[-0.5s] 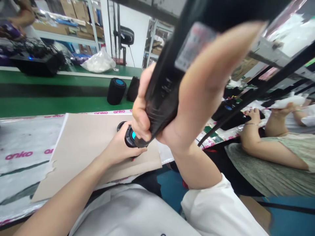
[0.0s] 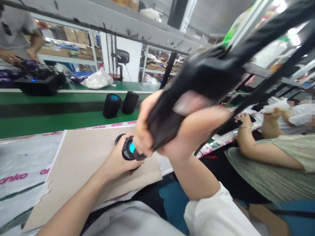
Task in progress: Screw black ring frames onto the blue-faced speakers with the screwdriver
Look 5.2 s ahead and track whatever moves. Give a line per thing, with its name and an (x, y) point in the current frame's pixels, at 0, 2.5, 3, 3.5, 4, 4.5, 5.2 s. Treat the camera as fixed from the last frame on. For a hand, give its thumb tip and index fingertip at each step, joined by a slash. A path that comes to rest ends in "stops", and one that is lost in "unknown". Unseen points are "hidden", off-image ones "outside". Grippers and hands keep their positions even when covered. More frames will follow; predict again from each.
black electric screwdriver: (190, 98) (200, 117) (192, 137) (202, 112) (140, 140) (125, 140) (110, 143)
black blue-faced speaker: (131, 151) (90, 155) (70, 109) outside stops
black blue-faced speaker: (112, 106) (112, 106) (112, 106) (99, 123) (80, 148) (84, 163) (98, 159)
black ring frame: (131, 148) (75, 154) hidden hidden hidden hidden hidden
black ring frame: (121, 139) (121, 139) (121, 139) (121, 139) (121, 139) (121, 143) (95, 154)
left hand: (141, 158)/(136, 141) (106, 174)/(93, 143) (76, 107)/(58, 105) unknown

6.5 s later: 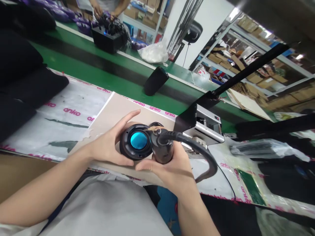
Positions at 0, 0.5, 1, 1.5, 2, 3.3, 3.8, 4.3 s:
black electric screwdriver: (162, 147) (172, 142) (160, 145) (160, 140) outside hidden hidden outside
black blue-faced speaker: (136, 142) (137, 140) (136, 142) (136, 142) (150, 144) (167, 149) stops
black ring frame: (137, 141) (141, 138) (136, 142) (136, 142) (153, 143) (172, 150) stops
left hand: (136, 166)/(141, 109) (134, 166)/(139, 110) (134, 167)/(141, 111) (138, 174)/(140, 118) (162, 157)/(160, 125) (177, 167)/(182, 136) (175, 165)/(180, 135) (174, 164)/(181, 135)
right hand: (134, 163)/(150, 132) (135, 159)/(154, 121) (132, 162)/(144, 127) (135, 161)/(146, 126) outside unknown

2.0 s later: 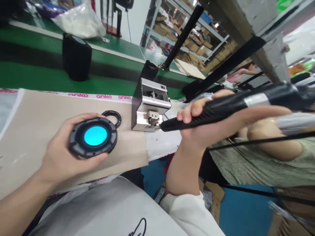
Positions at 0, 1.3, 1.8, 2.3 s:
black electric screwdriver: (231, 107) hidden hidden (215, 77)
black blue-faced speaker: (94, 138) (121, 135) stops
black ring frame: (94, 137) (122, 134) stops
left hand: (108, 147)/(94, 114) (131, 148)/(125, 116) (129, 146)/(124, 116) (128, 146)/(124, 116)

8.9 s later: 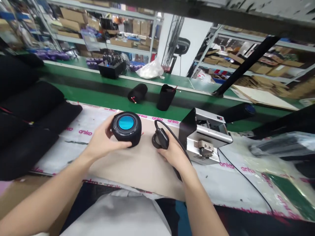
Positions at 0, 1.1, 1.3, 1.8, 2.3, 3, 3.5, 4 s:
black electric screwdriver: (161, 139) (147, 142) (165, 141) (144, 137) (154, 143) (148, 138) (149, 142) (152, 142)
black blue-faced speaker: (127, 128) (135, 147) (136, 146) (129, 144) (131, 147) stops
black ring frame: (157, 140) (140, 142) (139, 144) (126, 147) (132, 144) stops
left hand: (133, 141)/(124, 115) (136, 161)/(140, 131) (135, 162)/(138, 129) (125, 162)/(137, 126) (129, 166)/(126, 126) (128, 166)/(124, 126) (128, 167)/(127, 129) (126, 167)/(128, 130)
right hand: (161, 149)/(160, 130) (133, 154)/(145, 134) (140, 159)/(148, 126) (132, 161)/(129, 127) (135, 160)/(143, 127) (130, 160)/(137, 129) (132, 162)/(138, 131) (128, 162)/(138, 132)

